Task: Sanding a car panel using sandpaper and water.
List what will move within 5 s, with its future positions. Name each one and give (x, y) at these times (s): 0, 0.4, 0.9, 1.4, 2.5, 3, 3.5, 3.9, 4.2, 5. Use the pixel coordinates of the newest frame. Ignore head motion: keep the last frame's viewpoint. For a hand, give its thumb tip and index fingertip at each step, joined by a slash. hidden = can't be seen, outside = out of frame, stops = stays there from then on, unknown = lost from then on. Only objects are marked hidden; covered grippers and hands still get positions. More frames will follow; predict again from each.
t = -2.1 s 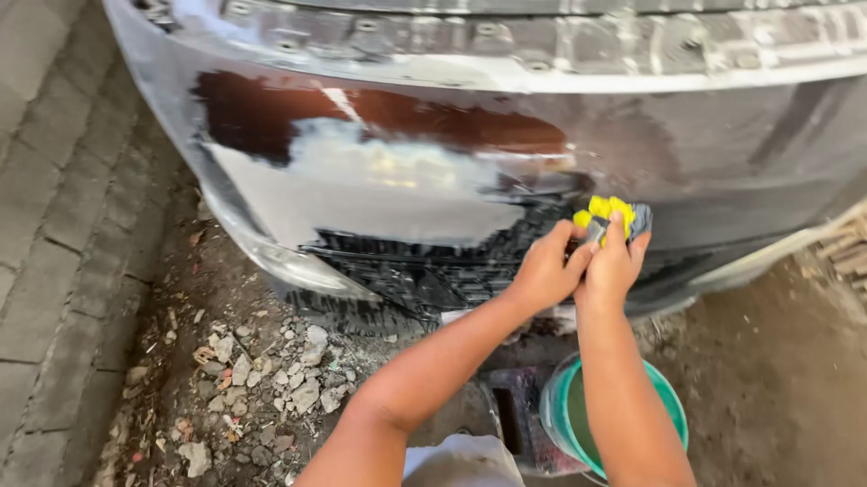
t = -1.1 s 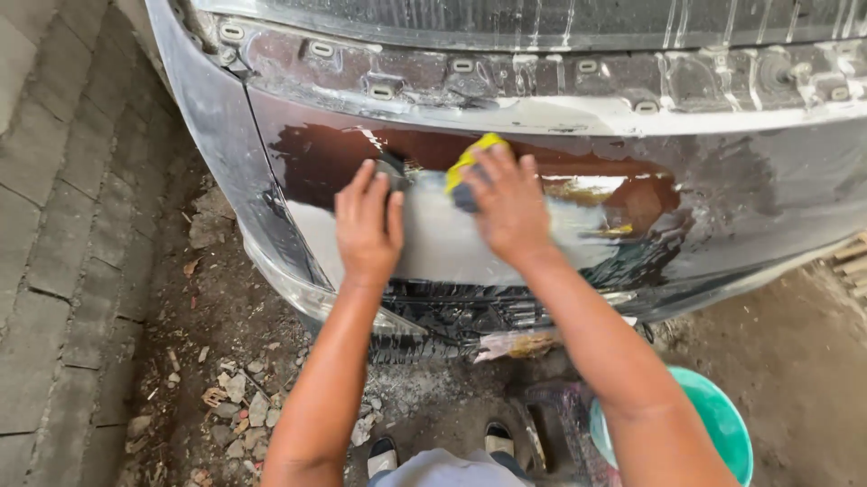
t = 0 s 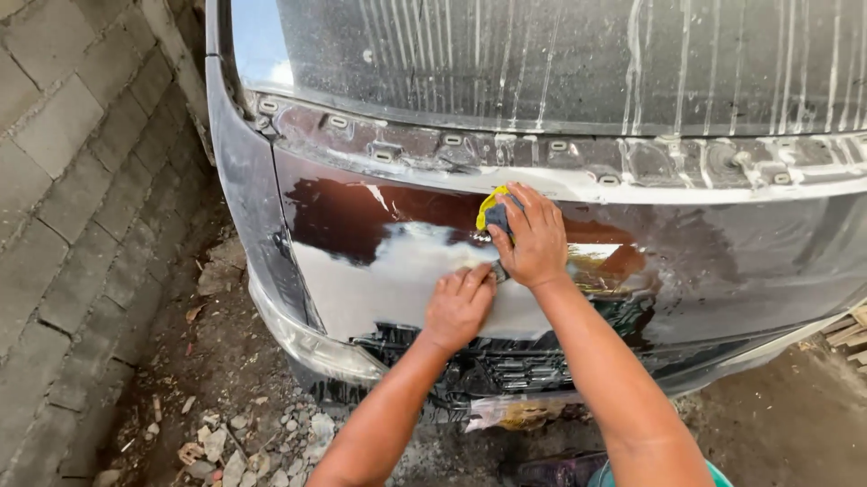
yellow and gray sponge cloth: (497, 214) (498, 214) (505, 210) (516, 211) (511, 210) (516, 212) stops
dark sandpaper block: (493, 273) (480, 253) (493, 259) (470, 242) (498, 257) (480, 261) (446, 252) (474, 266) (424, 242) (374, 247)
left hand: (474, 277)/(475, 268) (476, 275)/(478, 250) (480, 283)/(483, 264) (465, 263)/(467, 243) (473, 268)/(475, 251) (463, 284)/(470, 265) (435, 281)/(445, 260) (456, 290)/(469, 270) (433, 262)/(433, 252) (389, 258)/(382, 246)
right hand: (491, 224)/(500, 194) (493, 224)/(502, 196) (499, 224)/(504, 197) (509, 216)/(512, 199) stops

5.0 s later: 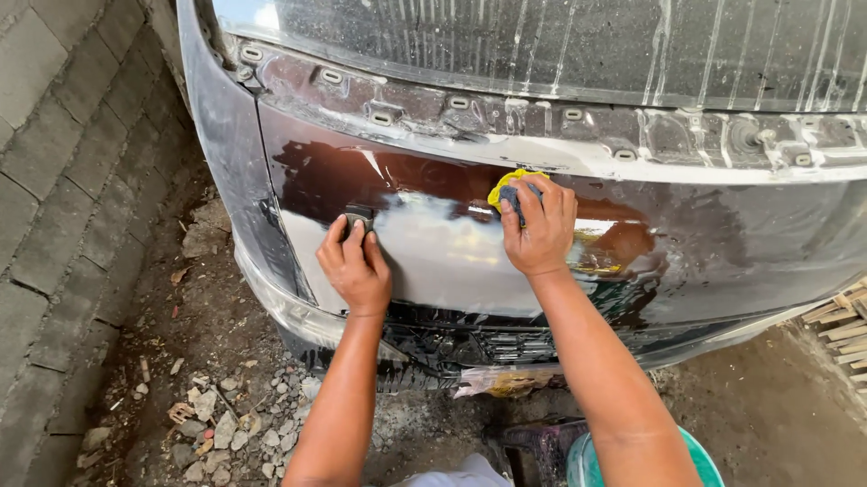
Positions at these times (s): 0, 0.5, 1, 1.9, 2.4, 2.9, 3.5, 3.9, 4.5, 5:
yellow and gray sponge cloth: (515, 195) (510, 193) (511, 196) (499, 190) (535, 211) (531, 211) (535, 211) stops
dark sandpaper block: (358, 222) (368, 226) (421, 229) (396, 214) (471, 230) (489, 227) (372, 198) (449, 245) (365, 223) (398, 229)
left hand: (374, 234)/(366, 222) (390, 239)/(381, 226) (426, 254)/(424, 230) (406, 236)/(403, 221) (465, 253)/(469, 237) (465, 247)/(473, 223) (382, 218)/(378, 199) (428, 263)/(434, 245) (375, 241)/(371, 226) (397, 250)/(398, 235)
right hand: (505, 200)/(512, 182) (502, 201)/(509, 182) (502, 200)/(510, 182) (490, 203)/(497, 183) (521, 210)/(535, 195) (519, 213)/(531, 197) (523, 214)/(536, 198) stops

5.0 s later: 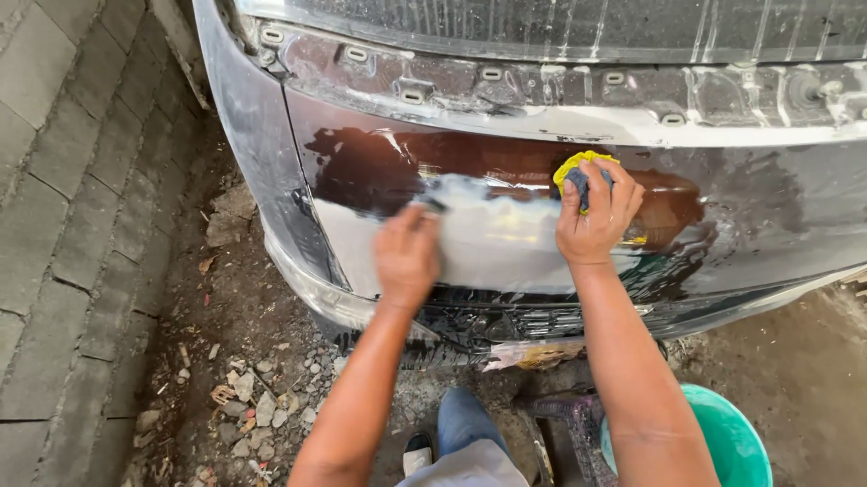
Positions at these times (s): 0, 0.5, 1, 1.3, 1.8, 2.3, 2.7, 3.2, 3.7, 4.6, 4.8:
dark sandpaper block: (429, 208) (424, 215) (385, 215) (479, 226) (501, 224) (521, 238) (468, 213) (475, 212) (496, 230) (506, 223) (457, 211)
left hand: (429, 231)/(430, 215) (427, 242)/(424, 223) (397, 226)/(389, 215) (478, 247)/(478, 231) (484, 241)/(486, 225) (508, 265)/(518, 244) (469, 237)/(470, 225) (473, 238)/(473, 220) (490, 255)/(492, 240) (500, 245)/(500, 234) (453, 237)/(459, 224)
right hand: (567, 180)/(583, 164) (566, 181)/(581, 164) (564, 178)/(579, 161) (564, 178)/(579, 161) (562, 178)/(578, 162) (559, 180)/(574, 162) (556, 181)/(569, 164) stops

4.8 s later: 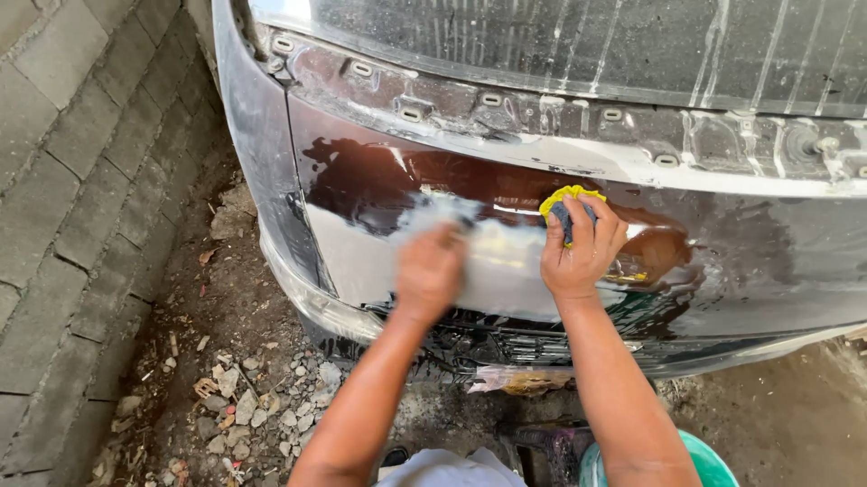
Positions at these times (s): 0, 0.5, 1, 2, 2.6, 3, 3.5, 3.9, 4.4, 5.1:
dark sandpaper block: (459, 227) (465, 215) (438, 194) (403, 178) (407, 201) (386, 218) (382, 222) (470, 242) (445, 236) (301, 191)
left hand: (453, 252)/(460, 241) (468, 235)/(467, 223) (443, 211)/(443, 206) (410, 194)/(404, 186) (420, 215)/(414, 203) (397, 228)/(388, 221) (412, 237)/(408, 232) (467, 262)/(470, 252) (440, 256)/(442, 245) (324, 206)/(320, 201)

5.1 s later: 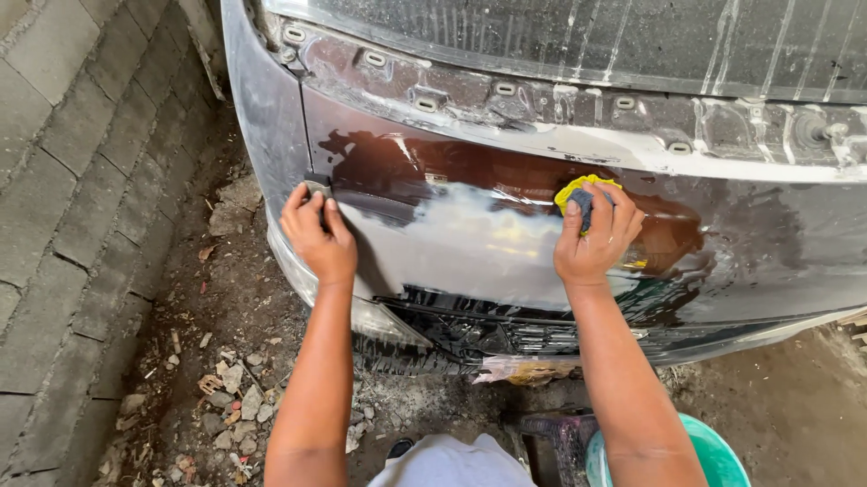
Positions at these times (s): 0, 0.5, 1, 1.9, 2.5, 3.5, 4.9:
yellow and gray sponge cloth: (583, 202) (523, 183) (416, 196) (561, 203) (561, 204) (565, 204) (575, 203)
dark sandpaper block: (317, 188) (322, 181) (329, 193) (442, 218) (322, 185) (387, 188) (446, 190)
left hand: (340, 203)/(336, 197) (340, 198)/(334, 193) (342, 207)/(332, 200) (435, 244)/(440, 234) (341, 199)/(336, 195) (403, 206)/(396, 199) (455, 206)/(448, 199)
right hand: (572, 202)/(586, 186) (510, 189)/(519, 170) (421, 207)/(401, 187) (544, 203)/(561, 189) (544, 203)/(562, 188) (545, 207)/(563, 190) (563, 203)/(578, 185)

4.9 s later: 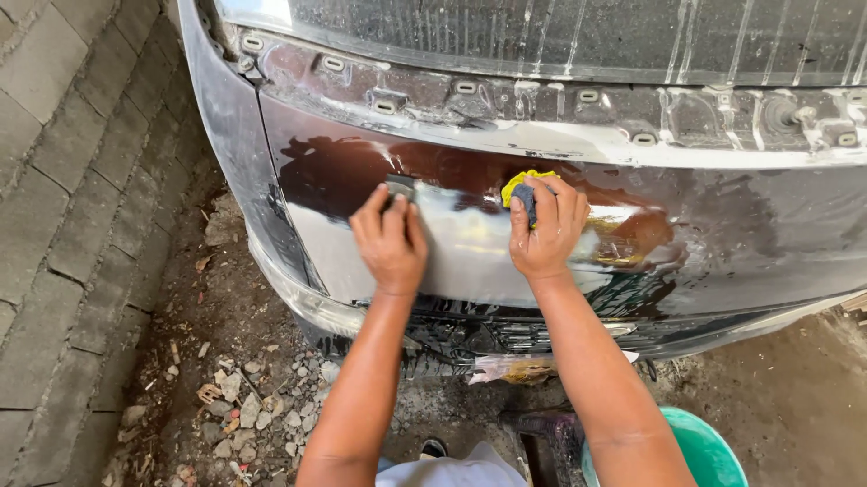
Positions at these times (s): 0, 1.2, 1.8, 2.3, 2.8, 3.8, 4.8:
yellow and gray sponge cloth: (526, 196) (430, 223) (372, 194) (378, 179) (395, 187) (414, 194) (417, 183)
dark sandpaper block: (398, 189) (409, 252) (429, 200) (497, 212) (490, 211) (477, 219) (570, 244)
left hand: (409, 205)/(400, 198) (418, 261)/(407, 216) (371, 213)/(361, 170) (371, 199)/(370, 159) (419, 199)/(401, 155) (441, 195)/(437, 161) (441, 182)/(434, 151)
right hand: (514, 197)/(528, 178) (423, 215)/(442, 198) (412, 216)/(425, 196) (477, 228)/(480, 214) (479, 230)/(493, 217) (472, 238)/(471, 225) (558, 248)/(566, 243)

